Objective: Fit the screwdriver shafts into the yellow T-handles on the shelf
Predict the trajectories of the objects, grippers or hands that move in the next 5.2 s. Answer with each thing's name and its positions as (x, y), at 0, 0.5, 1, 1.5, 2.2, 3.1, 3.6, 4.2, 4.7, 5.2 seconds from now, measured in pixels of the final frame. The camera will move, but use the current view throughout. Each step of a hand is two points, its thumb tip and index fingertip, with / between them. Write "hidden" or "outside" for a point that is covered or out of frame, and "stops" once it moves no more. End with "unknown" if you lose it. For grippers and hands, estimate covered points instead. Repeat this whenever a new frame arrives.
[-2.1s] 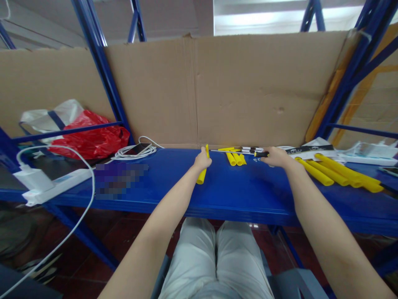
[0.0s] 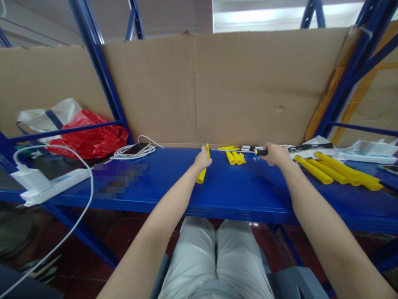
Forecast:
black and yellow screwdriver: (251, 152) (251, 153) (253, 156) (236, 164) (230, 166) stops
yellow T-handle: (204, 165) (204, 166) (203, 165) (210, 162) (215, 164) (214, 158) (211, 159) (210, 158) (225, 161) (253, 161)
left hand: (207, 161)/(207, 151) (207, 161)/(207, 151) (206, 161)/(205, 150) (215, 159)/(218, 148) (220, 163)/(229, 153) (220, 156)/(224, 143) (217, 154)/(218, 141) (217, 152)/(216, 139) (233, 155)/(229, 145) (259, 155)/(260, 152)
right hand: (261, 155)/(261, 152) (261, 157)/(260, 154) (265, 157)/(263, 153) (247, 169)/(245, 168) (229, 155)/(232, 158) (233, 154)/(236, 157) (261, 156)/(259, 158) (263, 159)/(262, 161) (263, 158)/(261, 159) (274, 148)/(269, 146)

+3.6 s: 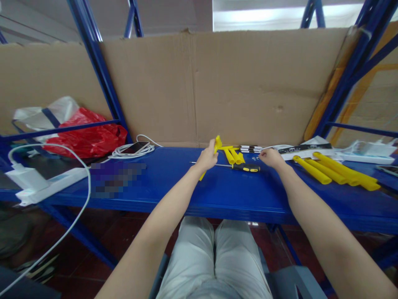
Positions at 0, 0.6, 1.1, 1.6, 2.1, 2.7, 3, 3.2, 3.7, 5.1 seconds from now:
yellow T-handle: (210, 159) (209, 158) (224, 161) (252, 160) (244, 156) (204, 149) (208, 159) (209, 161) (210, 161) (203, 161)
thin metal blade: hidden hidden hidden hidden hidden hidden (231, 152) (231, 154) (232, 154) (267, 159)
left hand: (216, 154)/(218, 141) (216, 152)/(215, 138) (232, 154)/(229, 145) (258, 155)/(259, 151) (252, 149)/(251, 146) (206, 149)/(217, 137) (214, 160)/(228, 153) (214, 161)/(229, 155) (214, 161)/(229, 155) (208, 160)/(219, 152)
right hand: (260, 156)/(258, 158) (262, 159)/(261, 160) (262, 158)/(260, 159) (273, 148)/(268, 146) (266, 153)/(259, 153) (256, 162)/(250, 161) (254, 159)/(249, 156) (252, 159)/(248, 158) (234, 157)/(234, 162) (268, 160)/(272, 160)

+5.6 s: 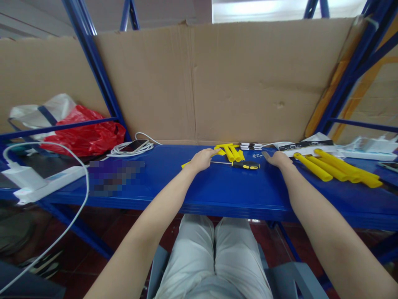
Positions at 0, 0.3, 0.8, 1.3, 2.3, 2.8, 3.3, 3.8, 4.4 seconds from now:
small yellow clamp plate: hidden hidden hidden (235, 153) (246, 150) (247, 154) (243, 153) stops
left hand: (208, 157)/(220, 150) (210, 158)/(222, 151) (211, 158)/(223, 152) (217, 160)/(224, 157) (216, 161)/(227, 156) (213, 158)/(222, 152) (213, 158)/(222, 152) (214, 158)/(223, 152) (214, 156)/(222, 148)
right hand: (262, 153)/(271, 156) (262, 155)/(269, 156) (262, 152)/(267, 152) (235, 156)/(225, 148) (247, 149)/(245, 154) (246, 154)/(245, 152) (242, 155)/(241, 153) (239, 148)/(238, 148) (224, 147)/(226, 147)

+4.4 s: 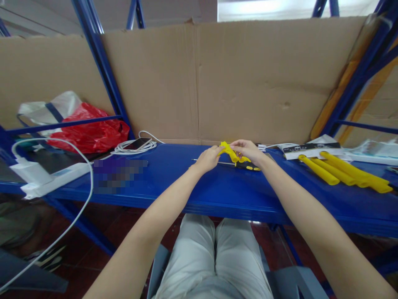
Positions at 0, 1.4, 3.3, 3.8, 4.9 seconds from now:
yellow T-handle: (212, 156) (242, 153) hidden (226, 152) (225, 152)
left hand: (217, 156)/(225, 149) (235, 170)/(245, 158) unknown
right hand: (228, 147)/(230, 147) (258, 141)/(257, 138) (254, 137)/(249, 141) (252, 136)/(248, 141) (241, 156)/(240, 156)

